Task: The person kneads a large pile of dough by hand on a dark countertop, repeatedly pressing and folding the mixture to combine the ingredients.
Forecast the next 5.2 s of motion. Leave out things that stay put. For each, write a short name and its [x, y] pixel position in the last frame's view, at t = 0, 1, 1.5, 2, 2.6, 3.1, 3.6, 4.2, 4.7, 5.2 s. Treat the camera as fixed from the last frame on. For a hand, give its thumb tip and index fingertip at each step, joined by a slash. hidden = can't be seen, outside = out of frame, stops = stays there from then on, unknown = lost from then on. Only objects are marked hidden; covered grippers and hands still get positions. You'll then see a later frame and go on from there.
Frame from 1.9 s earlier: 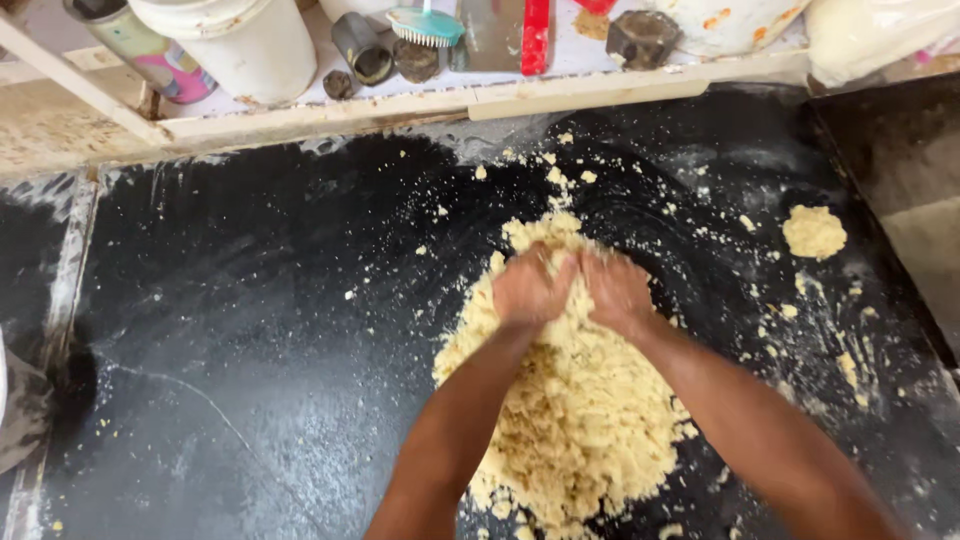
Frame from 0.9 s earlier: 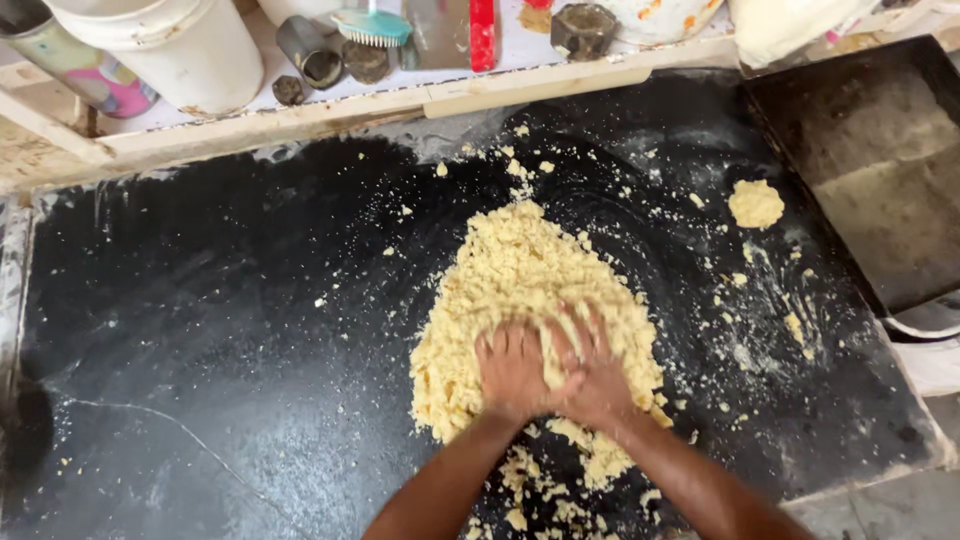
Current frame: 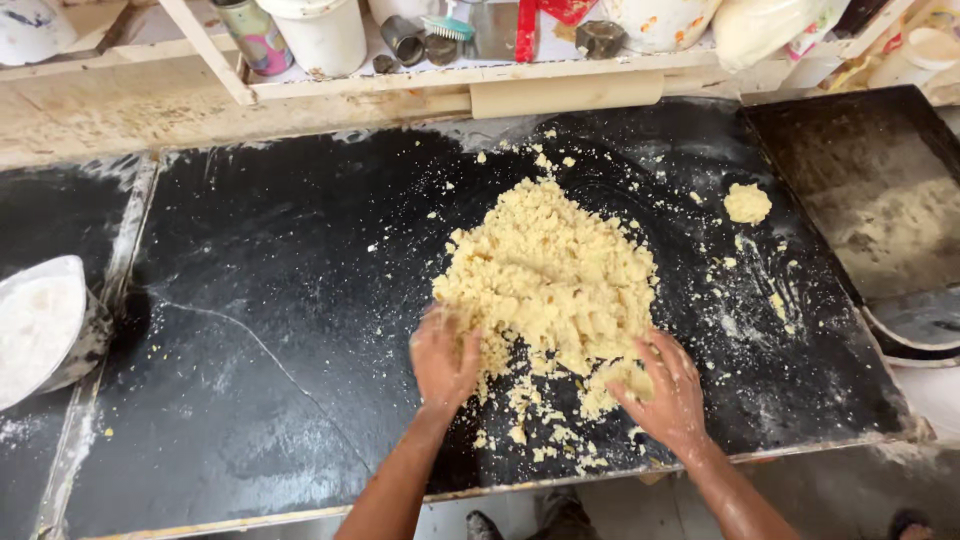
large pile of crumbly yellow dough: [547, 285] [543, 290] [548, 284] [549, 269] [549, 250] [555, 269] [551, 281] stops
left hand: [476, 334]/[457, 311] [458, 330]/[439, 308] [460, 267]/[422, 247] [476, 237]/[442, 208] [477, 222]/[444, 194] [472, 238]/[448, 204] [471, 233]/[448, 203] [474, 228]/[453, 200] stops
right hand: [608, 383]/[635, 337] [525, 328]/[543, 281] [640, 284]/[670, 254] [560, 200]/[538, 202] [601, 172]/[572, 181] [655, 198]/[661, 164] [650, 257]/[653, 224] [792, 349]/[801, 343] [789, 298]/[785, 260] [775, 285]/[731, 248]

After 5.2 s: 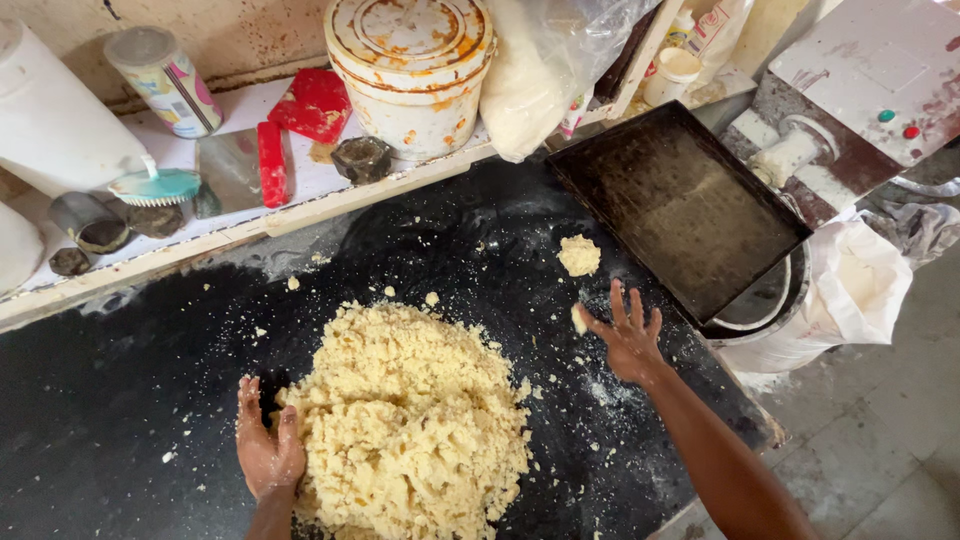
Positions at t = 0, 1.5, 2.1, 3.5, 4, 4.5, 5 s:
large pile of crumbly yellow dough: [405, 423] [408, 428] [414, 434] [406, 444] [392, 434] [393, 426] [391, 446]
left hand: [288, 405]/[253, 379] [289, 407]/[254, 383] [301, 401]/[271, 376] [372, 392]/[352, 371] [454, 463]/[401, 418] [371, 339]/[357, 334] outside/[390, 481]
right hand: [628, 339]/[580, 308] [619, 318]/[629, 304] [554, 351]/[573, 322] [389, 436]/[374, 363] [413, 501]/[409, 408] [394, 384]/[399, 325] outside/[432, 486]

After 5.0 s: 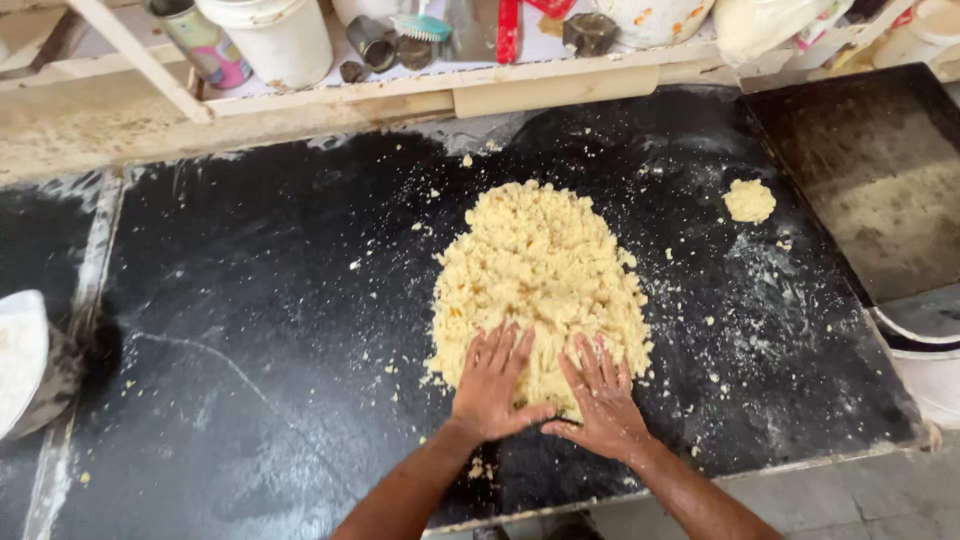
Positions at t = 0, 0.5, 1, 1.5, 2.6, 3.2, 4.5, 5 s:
large pile of crumbly yellow dough: [537, 297] [534, 270] [534, 289] [534, 277] [533, 292] stops
left hand: [561, 409]/[530, 325] [560, 240]/[531, 239] [537, 392]/[526, 356] [454, 236]/[424, 219] [536, 258]/[521, 262] [576, 276]/[534, 238] [546, 191]/[525, 208] [473, 222]/[455, 204]
right hand: [541, 428]/[560, 347] [582, 274]/[562, 242] [598, 397]/[568, 376] [604, 249]/[624, 218] [532, 328]/[556, 232] [525, 300]/[543, 228] [566, 243]/[546, 208] [587, 234]/[593, 192]

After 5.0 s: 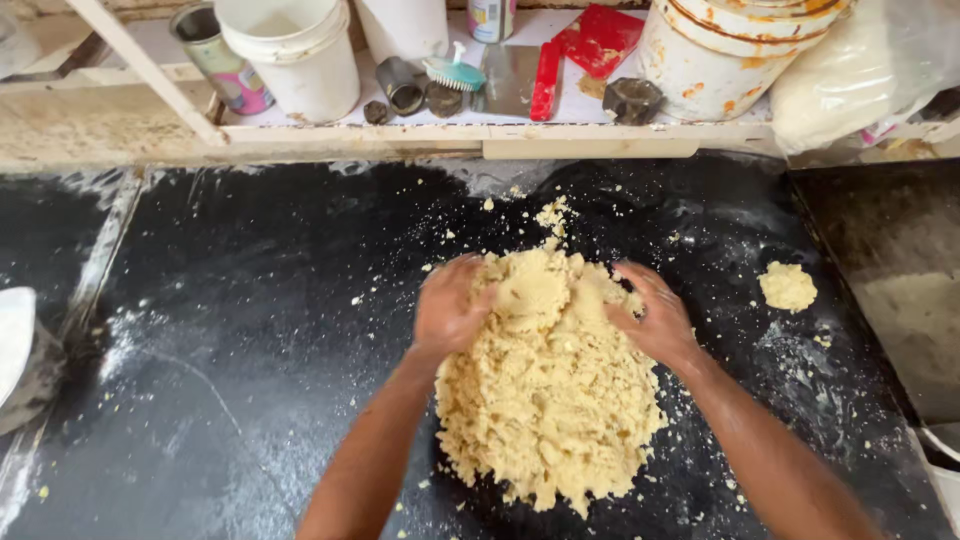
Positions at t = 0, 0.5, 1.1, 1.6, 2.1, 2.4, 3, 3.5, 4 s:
large pile of crumbly yellow dough: [546, 375] [541, 373] [542, 355] [545, 368] [549, 346] [549, 337] [552, 327] stops
left hand: [491, 289]/[475, 265] [525, 376]/[510, 345] [591, 338]/[562, 329] [570, 422]/[562, 368] [605, 331]/[566, 305] [604, 320]/[573, 275] [550, 377]/[502, 359] [589, 392]/[565, 366] [586, 416]/[562, 394]
right hand: [611, 312]/[623, 268] [535, 402]/[569, 340] [558, 369]/[575, 317] [563, 462]/[588, 379] [579, 374]/[593, 313] [574, 368]/[591, 291] [582, 398]/[624, 374] [563, 396]/[574, 369] [556, 422]/[569, 397]

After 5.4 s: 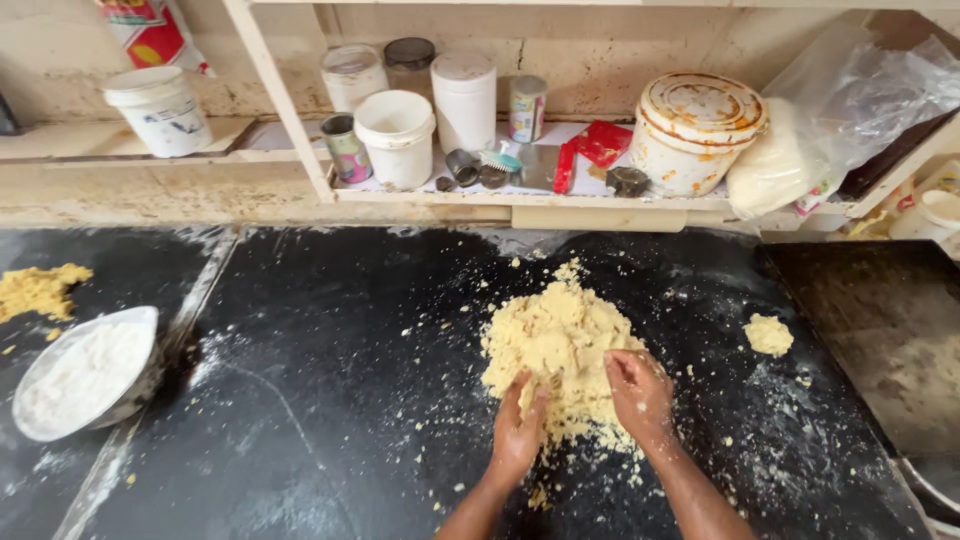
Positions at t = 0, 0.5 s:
left hand: [542, 393]/[523, 375] [468, 490]/[488, 481]
right hand: [606, 362]/[608, 352] [610, 378]/[610, 381]

